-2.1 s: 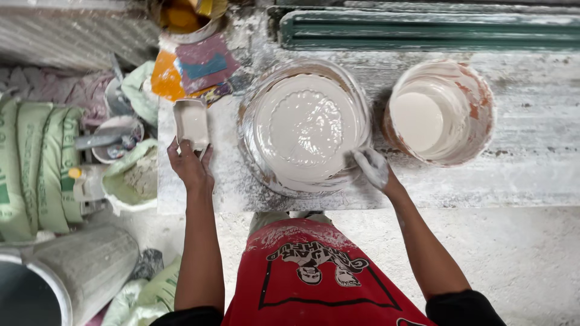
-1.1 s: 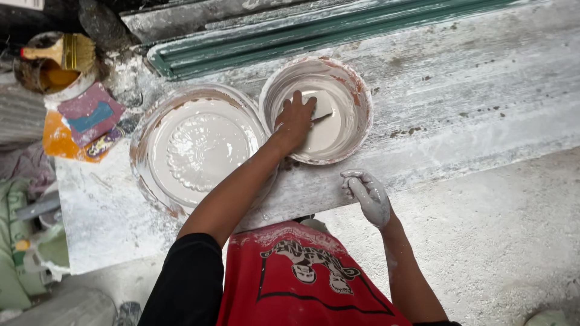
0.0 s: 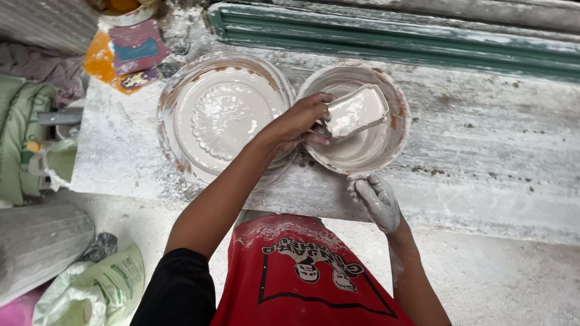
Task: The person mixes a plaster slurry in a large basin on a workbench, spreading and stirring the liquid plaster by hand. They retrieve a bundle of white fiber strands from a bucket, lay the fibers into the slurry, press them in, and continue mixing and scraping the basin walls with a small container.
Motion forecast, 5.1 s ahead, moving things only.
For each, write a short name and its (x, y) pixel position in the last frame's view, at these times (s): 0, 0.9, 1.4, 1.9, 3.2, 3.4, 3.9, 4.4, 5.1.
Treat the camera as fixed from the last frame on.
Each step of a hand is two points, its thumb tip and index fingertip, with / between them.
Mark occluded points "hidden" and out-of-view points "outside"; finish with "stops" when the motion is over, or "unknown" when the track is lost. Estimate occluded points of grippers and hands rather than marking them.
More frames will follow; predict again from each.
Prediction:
small rectangular plastic container: (356, 111) (249, 142) (269, 151) (299, 155) (370, 170) (378, 181) (385, 210) (363, 219) (341, 176)
left hand: (328, 113)/(336, 101) (236, 146)/(237, 138) (257, 155)/(256, 145) (290, 158)/(287, 147) (363, 175)/(360, 162) (371, 186)/(370, 172) (379, 218)/(379, 203) (359, 230)/(357, 214) (339, 191)/(341, 176)
right hand: (359, 184)/(350, 180) (339, 195)/(336, 198) (363, 209)/(368, 205) (376, 219)/(374, 224) (399, 226)/(396, 225) (400, 225)/(397, 224) (402, 225)/(400, 225) stops

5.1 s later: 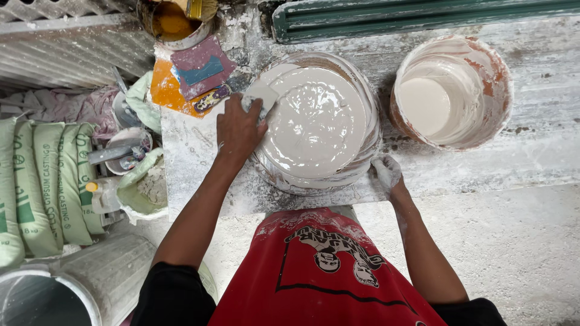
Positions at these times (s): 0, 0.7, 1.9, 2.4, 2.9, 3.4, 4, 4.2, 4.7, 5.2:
small rectangular plastic container: (260, 100) (305, 112) (215, 139) (223, 153) (226, 158) (228, 161) (224, 165) (223, 167) (236, 173) (236, 173)
left hand: (264, 123)/(259, 100) (300, 133)/(300, 110) (216, 155)/(214, 152) (223, 168)/(221, 165) (228, 176)/(224, 172) (231, 180)/(227, 176) (225, 180)/(223, 177) (226, 182)/(215, 181) (272, 183)/(258, 167) (277, 186)/(264, 171)
right hand: (373, 155)/(371, 158) (373, 158)/(367, 163) (298, 158)/(301, 130) (295, 146)/(299, 119) (295, 145)/(299, 119) (309, 159)/(315, 132) (306, 161)/(307, 138) stops

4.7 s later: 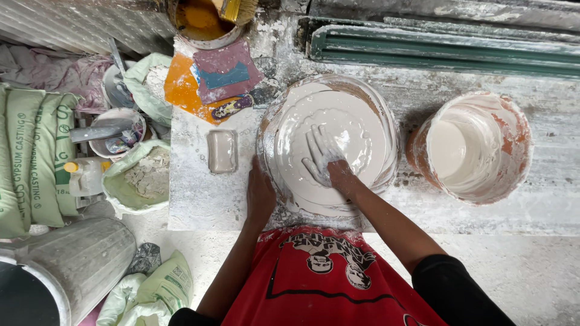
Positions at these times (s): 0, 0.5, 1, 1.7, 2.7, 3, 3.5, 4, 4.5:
left hand: (267, 175)/(255, 155) (271, 179)/(259, 159) (271, 182)/(262, 161) (278, 187)/(267, 168) (276, 185)/(266, 166) (278, 187)/(268, 168) (276, 192)/(268, 173) (272, 185)/(263, 166) (269, 182)/(260, 161)
right hand: (305, 158)/(312, 131) (306, 160)/(313, 132) (309, 137)/(318, 109) (314, 116)/(338, 90) (323, 136)/(333, 108) (307, 120)/(318, 90) (360, 111)/(384, 92) (373, 164)/(399, 149) (352, 213)/(369, 188)

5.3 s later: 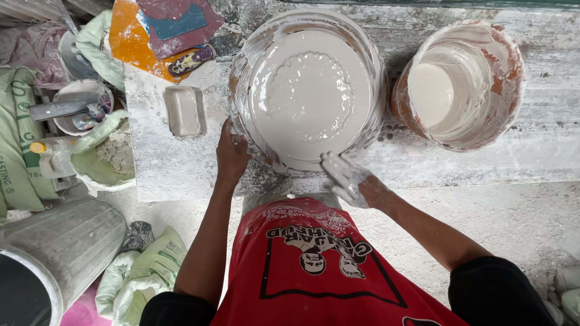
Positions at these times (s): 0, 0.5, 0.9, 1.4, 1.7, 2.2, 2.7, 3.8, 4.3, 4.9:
left hand: (244, 141)/(231, 118) (245, 142)/(233, 122) (248, 147)/(240, 129) (252, 151)/(246, 135) (254, 153)/(246, 137) (252, 157)/(244, 139) (254, 158)/(247, 141) (250, 158)/(243, 141) (247, 154)/(238, 135) (244, 142)/(233, 124)
right hand: (329, 187)/(325, 160) (286, 186)/(283, 151) (248, 141)/(253, 107) (228, 123)/(239, 85) (259, 74)/(278, 41) (285, 81)/(302, 51) (295, 51)/(318, 21) (329, 94)/(346, 68) (348, 100)/(344, 104) (368, 132)/(370, 128)

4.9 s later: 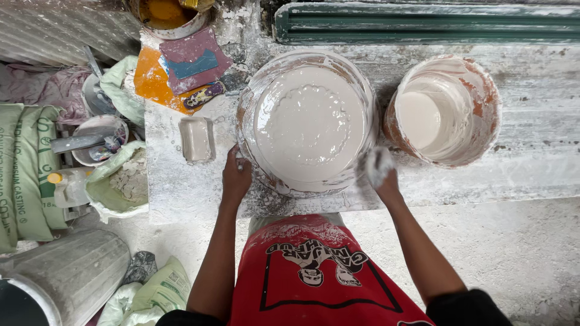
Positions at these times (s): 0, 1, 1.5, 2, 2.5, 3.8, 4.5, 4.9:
large round plaster basin: (307, 122) (304, 137) (304, 137) (305, 136) (302, 141) (287, 142) stops
left hand: (248, 161)/(238, 144) (231, 146)/(232, 147) (229, 150)/(231, 152) (230, 151)/(232, 153) (228, 146)/(228, 142) (221, 167)/(219, 160) (222, 260)/(215, 252) (198, 292)/(190, 286)
right hand: (371, 148)/(373, 145) (367, 154)/(365, 164) (365, 151)/(368, 159) (368, 150)/(370, 156) (368, 148)/(364, 149) (376, 157)/(371, 159) (306, 202)/(302, 201) (238, 239)/(233, 235)

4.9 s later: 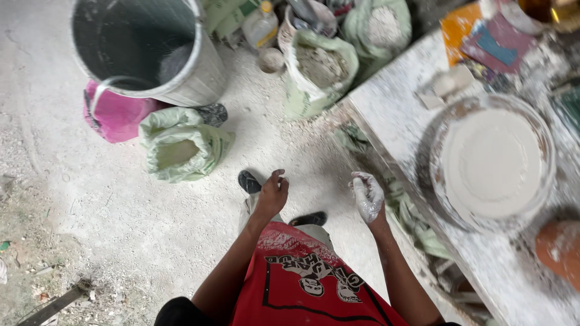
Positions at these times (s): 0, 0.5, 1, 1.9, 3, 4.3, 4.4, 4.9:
bundle of white fiber strands: hidden hidden hidden (192, 79) (123, 32) outside outside (331, 33)
left hand: (288, 175)/(285, 165) (224, 138)/(222, 132) (234, 106)/(229, 101) (192, 70)/(166, 60) (122, 40)/(122, 38) outside outside (274, 53)/(286, 60)
right hand: (356, 178)/(353, 172) (290, 124)/(288, 122) (276, 72)/(273, 73) (281, 71)/(282, 69) (173, 21)/(172, 14) outside outside (356, 14)/(351, 10)

